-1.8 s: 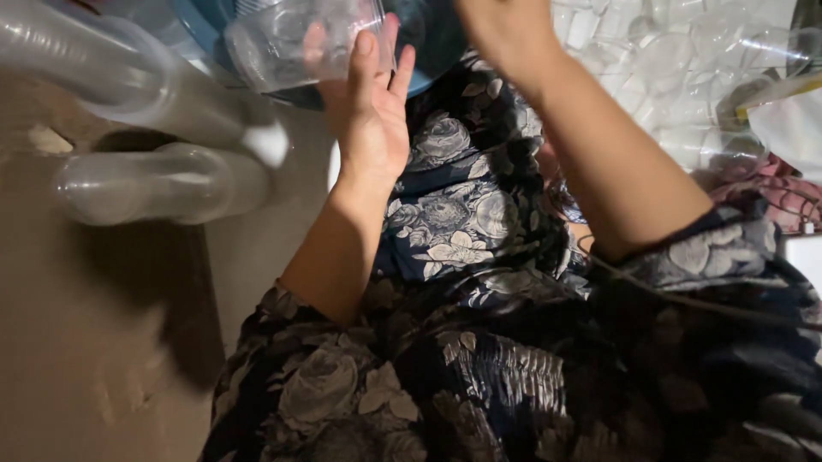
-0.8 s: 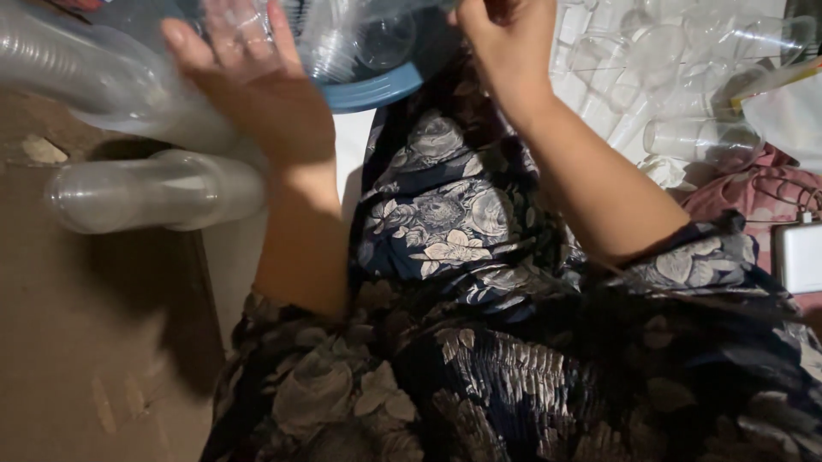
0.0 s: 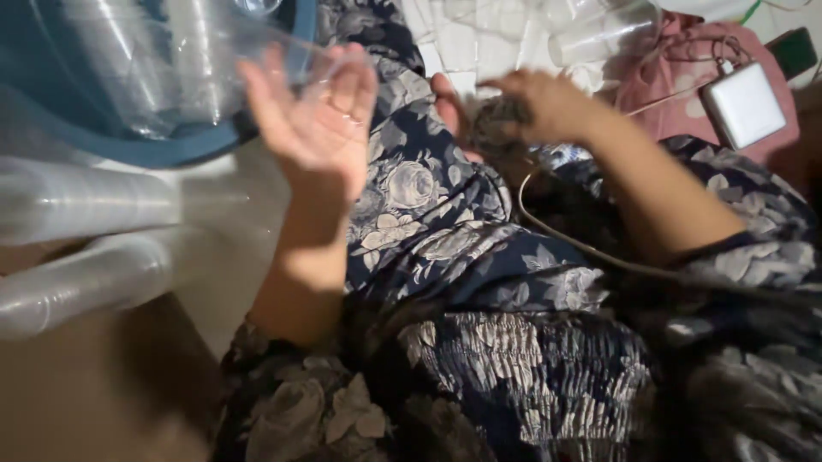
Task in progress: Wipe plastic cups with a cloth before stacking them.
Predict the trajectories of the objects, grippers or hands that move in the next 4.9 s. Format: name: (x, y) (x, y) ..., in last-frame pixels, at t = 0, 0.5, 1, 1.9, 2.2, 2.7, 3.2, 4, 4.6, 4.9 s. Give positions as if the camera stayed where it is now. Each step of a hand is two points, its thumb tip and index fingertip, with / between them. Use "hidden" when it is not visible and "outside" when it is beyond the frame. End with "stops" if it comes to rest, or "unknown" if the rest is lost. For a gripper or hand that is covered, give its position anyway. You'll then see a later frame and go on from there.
blue and white checked cloth: (498, 126) (518, 122) (492, 90) (474, 100) (476, 89) (467, 82) (483, 93) (466, 77) (475, 107) (486, 93)
clear plastic cup: (308, 80) (401, 57) (480, 60) (481, 91) (439, 60) (455, 58) (490, 80) (477, 82) (455, 67) (472, 81)
left hand: (240, 76)/(282, 41) (384, 40)/(379, 39) (515, 66)/(458, 34) (502, 68)/(467, 55) (432, 22)/(439, 24) (467, 36)/(437, 18) (514, 75)/(503, 55) (503, 60)/(461, 36) (444, 18)/outside (465, 39)/(452, 12)
right hand: (499, 126)/(480, 85) (542, 112)/(577, 70) (505, 137)/(492, 107) (486, 147)/(475, 100) (502, 123)/(524, 89) (490, 140)/(490, 107) (498, 135)/(500, 98) (488, 137)/(483, 96) (504, 145)/(490, 118) (503, 158)/(498, 94)

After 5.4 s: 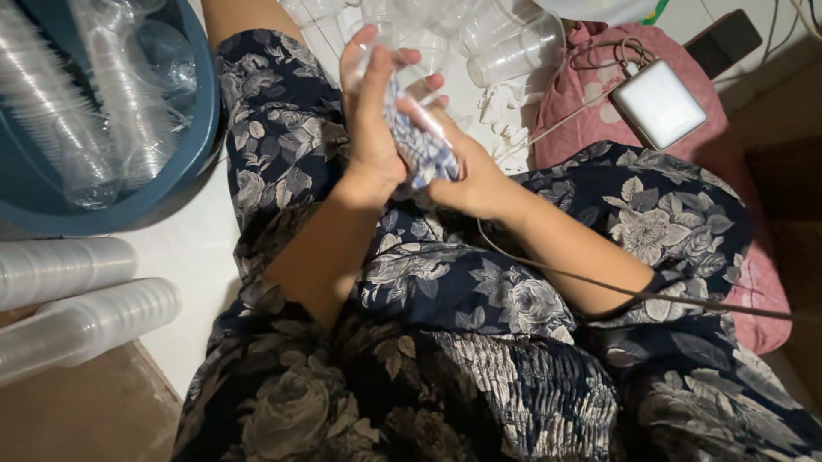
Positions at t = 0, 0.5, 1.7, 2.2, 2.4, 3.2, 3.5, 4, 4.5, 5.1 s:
blue and white checked cloth: (419, 141) (431, 154) (486, 89) (451, 135) (454, 137) (407, 200) (409, 212) (425, 212) (426, 209) (435, 165)
clear plastic cup: (401, 109) (411, 103) (420, 117) (416, 117) (415, 108) (378, 88) (391, 60) hidden hidden hidden
clear plastic cup: hidden hidden hidden hidden hidden hidden hidden hidden (92, 151) (330, 143)
left hand: (373, 54)/(367, 25) (396, 65)/(377, 44) (385, 43)/(351, 23) (392, 58)/(342, 18) (441, 96)/(410, 47) (407, 110)/(368, 59) (414, 61)/(377, 28) (326, 70)/(315, 57) (143, 169)/(20, 116) (351, 160)/(310, 94)
right hand: (435, 187)/(405, 101) (422, 180)/(411, 109) (477, 123)/(484, 84) (437, 133)/(453, 97) (449, 136)/(460, 93) (438, 209)/(406, 181) (434, 229)/(401, 207) (444, 227)/(416, 201) (443, 223)/(416, 198) (451, 169)/(438, 129)

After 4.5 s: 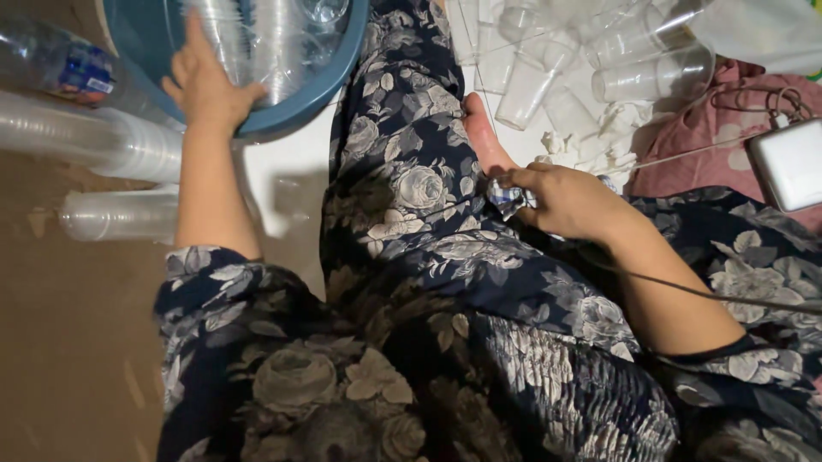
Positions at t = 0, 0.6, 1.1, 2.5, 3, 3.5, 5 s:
blue and white checked cloth: (510, 196) (549, 148) (526, 139) (518, 130) (524, 127) (516, 92) (538, 154)
clear plastic cup: (225, 62) (448, 104) (500, 108) (531, 95) (525, 97) (505, 85) (518, 83)
left hand: (259, 90)/(181, 13) (458, 127)/(451, 50) (520, 153)/(556, 87) (559, 67)/(528, 35) (528, 64)/(522, 54) (526, 52)/(514, 49) (498, 45)/(506, 34)
right hand: (523, 214)/(503, 182) (563, 157)/(565, 113) (541, 163)/(540, 138) (527, 147)/(534, 109) (522, 143)/(531, 98) (535, 144)/(520, 109) (528, 172)/(529, 131)

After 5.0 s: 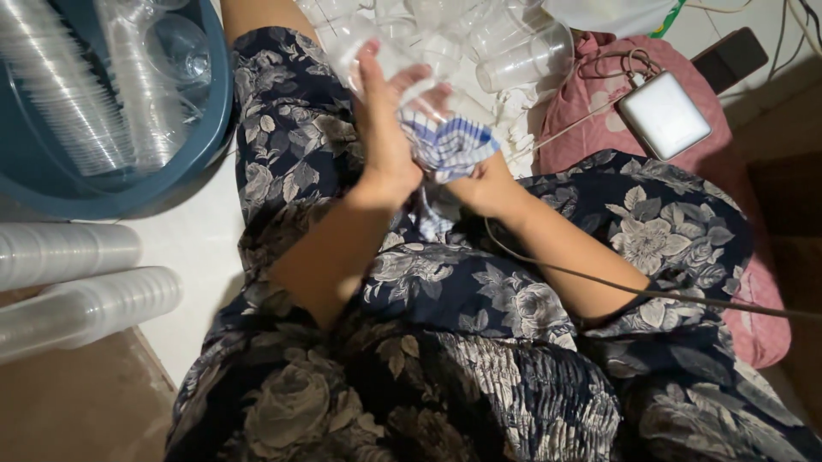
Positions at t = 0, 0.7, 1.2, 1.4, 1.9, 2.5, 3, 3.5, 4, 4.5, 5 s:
blue and white checked cloth: (447, 154) (502, 137) (494, 115) (539, 94) (570, 77) (488, 135) (406, 109) (419, 150) (406, 186) (424, 164) (492, 138)
clear plastic cup: (405, 92) (406, 81) (437, 122) (442, 119) (435, 124) (366, 91) (408, 106) (383, 108) (326, 9) hidden hidden
left hand: (370, 62)/(382, 45) (461, 124)/(393, 35) (456, 144)/(440, 82) (463, 138)/(438, 81) (462, 144)/(428, 84) (340, 62)/(330, 29) (430, 111)/(384, 79) (393, 92)/(355, 85) outside/(289, 5) (320, 4)/(338, 29) (487, 143)/(507, 131)
right hand: (442, 174)/(433, 134) (496, 156)/(486, 110) (487, 133)/(487, 101) (513, 130)/(516, 83) (549, 113)/(558, 71) (505, 119)/(515, 68) (428, 160)/(416, 124) (417, 163)/(412, 130) (417, 193)/(404, 173) (441, 163)/(439, 137) (518, 108)/(520, 103)

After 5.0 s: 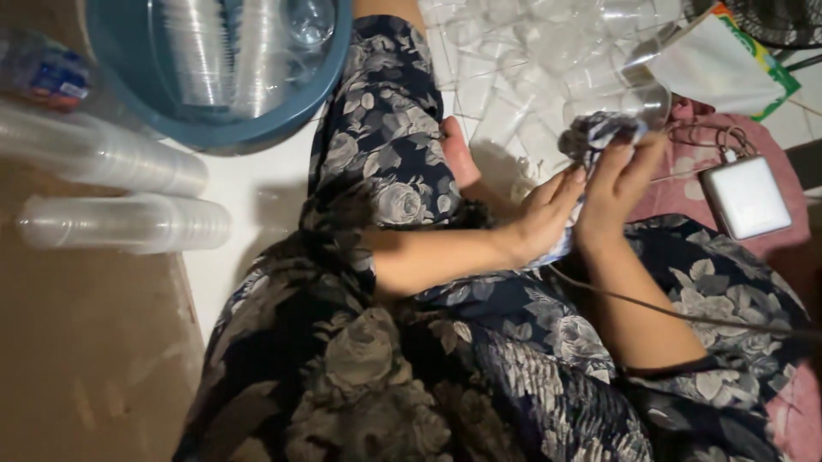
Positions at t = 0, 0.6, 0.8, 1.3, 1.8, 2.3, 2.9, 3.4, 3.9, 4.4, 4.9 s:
blue and white checked cloth: (584, 167) (609, 175) (572, 182) (577, 160) (510, 196) (543, 141) (515, 111) (518, 120) (523, 145) (525, 137) (534, 166)
clear plastic cup: outside outside outside (408, 35) (547, 156) (569, 114) (548, 127) (547, 129) (518, 89) (521, 117) (479, 66)
left hand: (575, 172)/(595, 167) (385, 4)/outside outside (426, 73)/(392, 56) (527, 188)/(544, 130) (554, 156)/(546, 74) (552, 106)/(510, 72) (557, 106)/(521, 76) (513, 57)/(493, 29) (516, 87)/(491, 68) (438, 22)/(465, 31)
right hand: (621, 145)/(622, 142) (681, 105)/(634, 101) (625, 124)/(595, 107) (616, 129)/(641, 109) (511, 179)/(511, 156) (556, 135)/(551, 102) (516, 161)/(518, 130) (511, 162)/(520, 125) (526, 175)/(537, 118) (511, 187)/(540, 110) (553, 181)/(545, 131)

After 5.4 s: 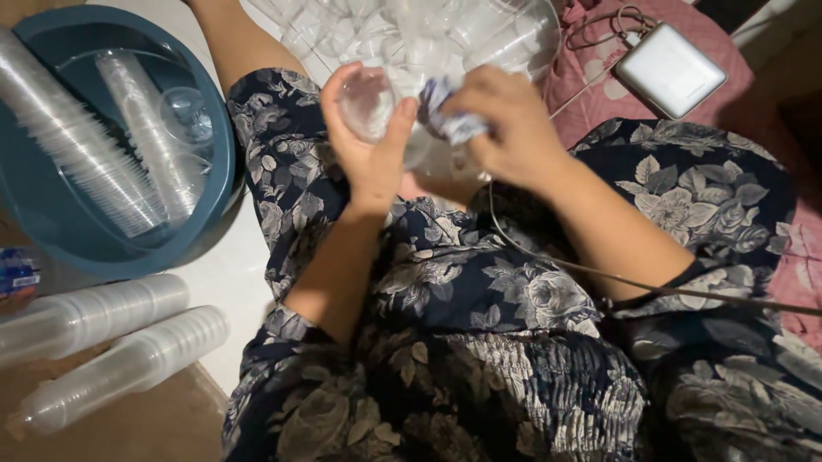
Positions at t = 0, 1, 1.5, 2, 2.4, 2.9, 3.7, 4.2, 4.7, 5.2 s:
blue and white checked cloth: (452, 113) (518, 59) (428, 151) (425, 195) (471, 110) (472, 141) (456, 142) (449, 142) (468, 104) (463, 205)
clear plastic cup: (369, 105) (365, 99) (373, 131) (354, 115) (420, 60) hidden hidden hidden hidden hidden
clear plastic cup: (187, 115) (187, 115) (187, 115) (187, 115) (187, 115) (187, 115) (187, 110) (150, 76) (391, 142) (439, 170)
left hand: (410, 104)/(359, 66) (330, 89)/(326, 53) (319, 100)/(337, 65) (301, 79)/(316, 75) (393, 61)/(393, 53) (446, 38)/(442, 25) (221, 146)/(206, 119) (140, 78)/(129, 103) (401, 160)/(353, 82) (440, 196)/(452, 135)
right hand: (473, 138)/(454, 107) (529, 59)/outside (424, 147)/(425, 123) (403, 145)/(400, 140) (528, 43)/(452, 63) (496, 75)/(454, 92) (484, 83)/(447, 102) (477, 79)/(439, 98) (484, 71)/(479, 34) (409, 174)/(387, 160)

